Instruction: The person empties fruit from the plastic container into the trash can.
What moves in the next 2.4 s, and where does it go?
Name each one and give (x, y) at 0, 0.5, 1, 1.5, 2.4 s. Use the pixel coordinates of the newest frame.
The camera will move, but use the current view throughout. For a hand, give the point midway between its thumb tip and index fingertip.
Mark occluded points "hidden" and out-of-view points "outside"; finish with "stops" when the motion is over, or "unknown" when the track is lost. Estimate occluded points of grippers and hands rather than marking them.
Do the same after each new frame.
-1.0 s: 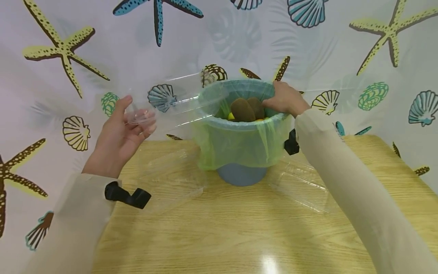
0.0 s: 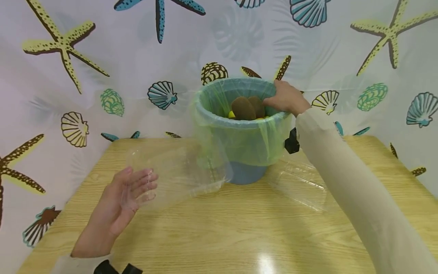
clear plastic container: (178, 177) (197, 202) (213, 217) (216, 217) (220, 217)
left hand: (139, 165) (167, 192) (182, 204) (182, 205) (173, 199)

